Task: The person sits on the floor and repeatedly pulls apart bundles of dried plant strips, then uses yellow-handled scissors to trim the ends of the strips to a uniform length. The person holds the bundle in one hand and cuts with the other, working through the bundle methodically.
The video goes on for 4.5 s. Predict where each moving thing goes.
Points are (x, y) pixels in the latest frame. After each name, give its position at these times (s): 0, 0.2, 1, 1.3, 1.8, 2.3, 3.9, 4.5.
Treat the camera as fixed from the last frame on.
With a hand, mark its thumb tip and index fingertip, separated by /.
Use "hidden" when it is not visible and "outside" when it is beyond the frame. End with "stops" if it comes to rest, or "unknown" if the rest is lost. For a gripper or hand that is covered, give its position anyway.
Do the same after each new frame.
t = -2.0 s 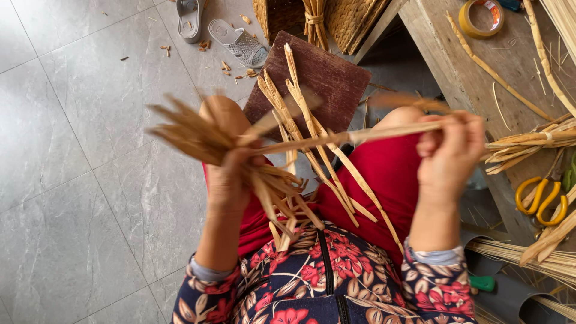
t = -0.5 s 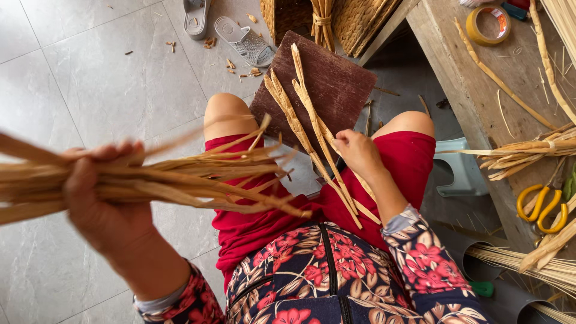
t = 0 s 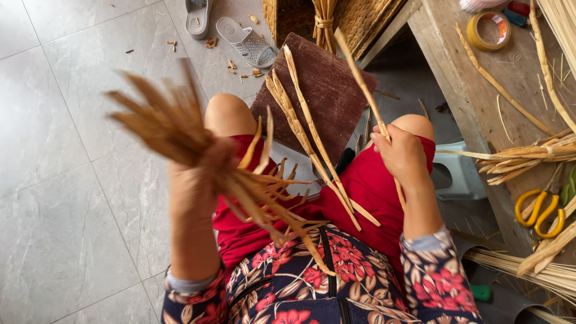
bundle of dried plant strips: (216, 171) (278, 156) (303, 167) (302, 167) (305, 167) (305, 171) (204, 158) (273, 161)
long dried plant strip: (382, 128) (357, 147) (330, 172) (331, 172) (332, 172) (329, 174) hidden hidden
left hand: (225, 143)/(217, 136) (297, 144)/(295, 126) (324, 159)/(321, 155) (321, 160)/(320, 155) (326, 159)/(326, 156) (320, 163)/(323, 156) (195, 134)/(187, 123) (285, 149)/(281, 128)
right hand: (373, 136)/(375, 134) (353, 161)/(345, 153) (330, 158)/(333, 150) (331, 158)/(333, 152) (336, 153)/(340, 151) (329, 158)/(329, 150) (553, 129)/(557, 127) (300, 161)/(307, 153)

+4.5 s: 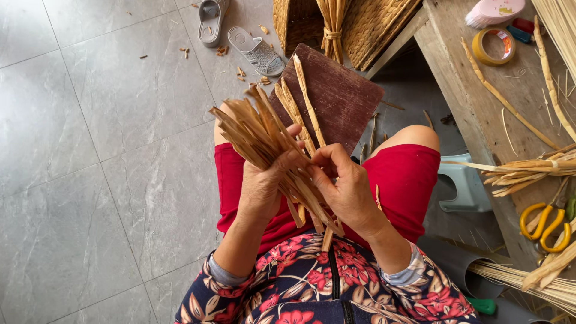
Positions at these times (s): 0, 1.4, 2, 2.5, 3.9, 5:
bundle of dried plant strips: (281, 167) (273, 155) (298, 164) (298, 166) (297, 169) (117, 191)
long dried plant strip: (318, 131) (307, 158) (319, 162) (323, 164) hidden hidden
left hand: (292, 155)/(290, 135) (273, 122)/(269, 116) (310, 150)/(306, 144) (317, 154)/(314, 151) (312, 158)/(311, 155) (57, 177)/(65, 177)
right hand: (307, 167)/(314, 159) (337, 200)/(336, 185) (320, 152)/(320, 142) (325, 151)/(328, 147) (321, 157)/(323, 151) outside

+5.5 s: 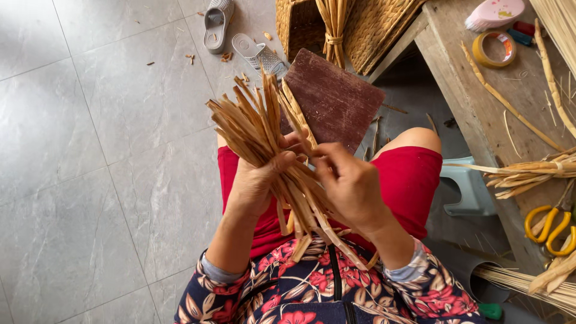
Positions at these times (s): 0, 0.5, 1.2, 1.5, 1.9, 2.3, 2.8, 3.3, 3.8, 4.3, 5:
bundle of dried plant strips: (279, 167) (162, 183) (277, 165) (284, 159) (297, 172) (298, 172) (300, 172) (300, 174) (239, 166) (122, 189) (269, 170)
long dried plant strip: (299, 128) (322, 161) (336, 157) (319, 181) (327, 181) (325, 183) hidden hidden hidden hidden hidden
left hand: (286, 155)/(285, 140) (144, 155)/(149, 136) (290, 144)/(289, 130) (296, 144)/(291, 135) (315, 162)/(311, 153) (312, 165)/(311, 161) (316, 163)/(314, 158) (315, 162)/(316, 161) (234, 154)/(234, 145) (54, 174)/(54, 172) (272, 150)/(267, 138)
right hand: (317, 158)/(318, 149) (316, 151)/(324, 151) (345, 162)/(346, 158) (330, 196)/(332, 189) (323, 158)/(327, 149) (319, 163)/(324, 157) (326, 161)/(330, 159) (322, 161)/(324, 152) (427, 114)/(424, 116) outside (298, 140)/(290, 137)

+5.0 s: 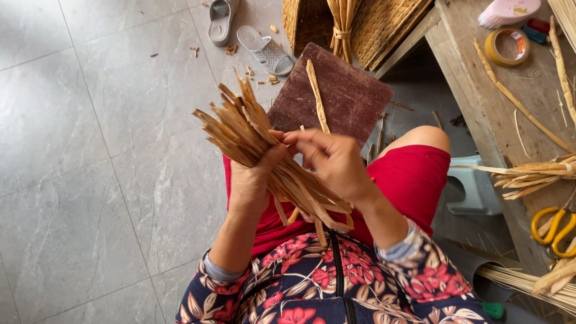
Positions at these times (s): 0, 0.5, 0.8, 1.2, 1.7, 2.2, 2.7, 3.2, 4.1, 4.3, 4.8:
bundle of dried plant strips: (275, 167) (204, 174) (256, 165) (293, 157) (300, 161) (298, 157) (302, 163) (296, 169) (301, 166) (300, 171) (299, 172)
long dried plant strip: (322, 119) (328, 139) (328, 147) (317, 153) (327, 162) (321, 143) hidden hidden hidden hidden hidden
left hand: (278, 146)/(273, 133) (205, 151)/(205, 141) (266, 144)/(263, 135) (310, 142)/(312, 134) (323, 158)/(322, 151) (317, 148)/(316, 143) (316, 153)/(312, 150) (310, 159)/(310, 154) (318, 161)/(316, 155) (317, 159)/(317, 155) (314, 161)/(311, 155)
right hand: (306, 136)/(298, 133) (321, 139)/(331, 132) (324, 146)/(327, 136) (317, 189)/(314, 176) (332, 165)/(334, 153) (323, 148)/(322, 141) (319, 153)/(322, 152) (316, 158)/(318, 156) (324, 160)/(326, 158) (322, 158)/(324, 155) (320, 159)/(320, 154)

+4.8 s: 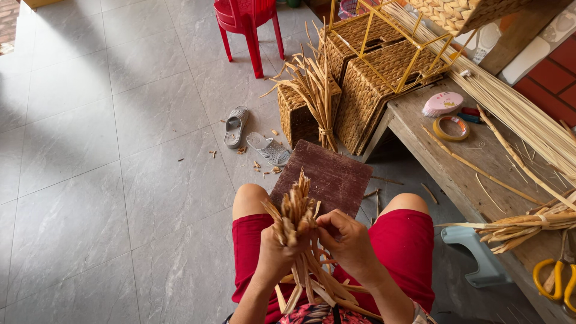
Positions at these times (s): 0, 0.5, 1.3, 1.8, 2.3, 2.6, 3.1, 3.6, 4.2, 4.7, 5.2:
bundle of dried plant strips: (299, 243) (293, 243) (135, 256) (295, 226) (306, 226) (309, 230) (306, 227) (301, 222) (170, 199) (77, 279) (266, 237)
left hand: (311, 231)/(308, 227) (300, 233)/(298, 225) (77, 246)/(85, 247) (301, 214)/(299, 204) (315, 218)/(315, 208) (320, 226)/(320, 214) (316, 220)/(314, 210) (309, 211)/(310, 199) (88, 175)/(88, 164) (176, 285)/(177, 279) (291, 217)/(290, 219)
right hand: (317, 230)/(317, 226) (351, 205)/(347, 207) outside (342, 208)/(334, 204) (320, 215)/(319, 210) (320, 212)/(320, 213) (322, 216)/(314, 216) (313, 224)/(313, 212) (294, 243)/(290, 221) (326, 251)/(322, 246) (377, 222)/(372, 215)

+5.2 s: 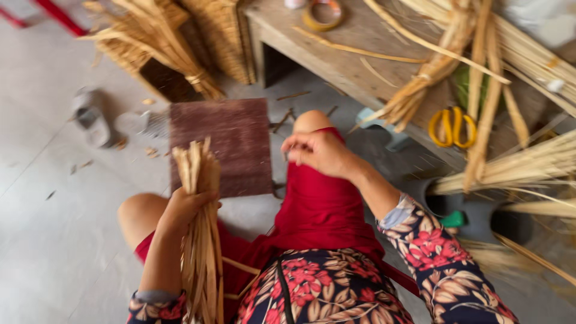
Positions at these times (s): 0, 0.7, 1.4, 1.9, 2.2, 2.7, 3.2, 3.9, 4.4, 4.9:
bundle of dried plant strips: (200, 225) (216, 232) (191, 257) (226, 244) (241, 235) (256, 231) (257, 228) (229, 262) stops
yellow-handled scissors: (452, 115) (453, 116) (490, 162) (275, 188) (284, 164) (371, 118) (367, 136) (346, 155) (322, 230) (319, 245)
flat pale dried plant strip: hidden hidden hidden (250, 187) (277, 185) (320, 171) (326, 176) (316, 206) (288, 196) (288, 203)
left hand: (214, 191)/(215, 193) (226, 186)/(231, 188) (189, 210)/(191, 204) (247, 207)/(242, 193) (261, 189)/(259, 175) (284, 175)/(270, 149) (297, 206)/(245, 156) (316, 208)/(317, 204) (284, 199)/(283, 192) (288, 206)/(287, 202)
right hand: (295, 154)/(288, 149) (451, 118)/(464, 105) (488, 124)/(489, 134) (281, 196)/(278, 165) (278, 170)/(281, 148) (346, 123)/(354, 99) (339, 145)/(344, 116) (327, 161)/(329, 127) (317, 235)/(309, 181) (310, 248)/(304, 194)

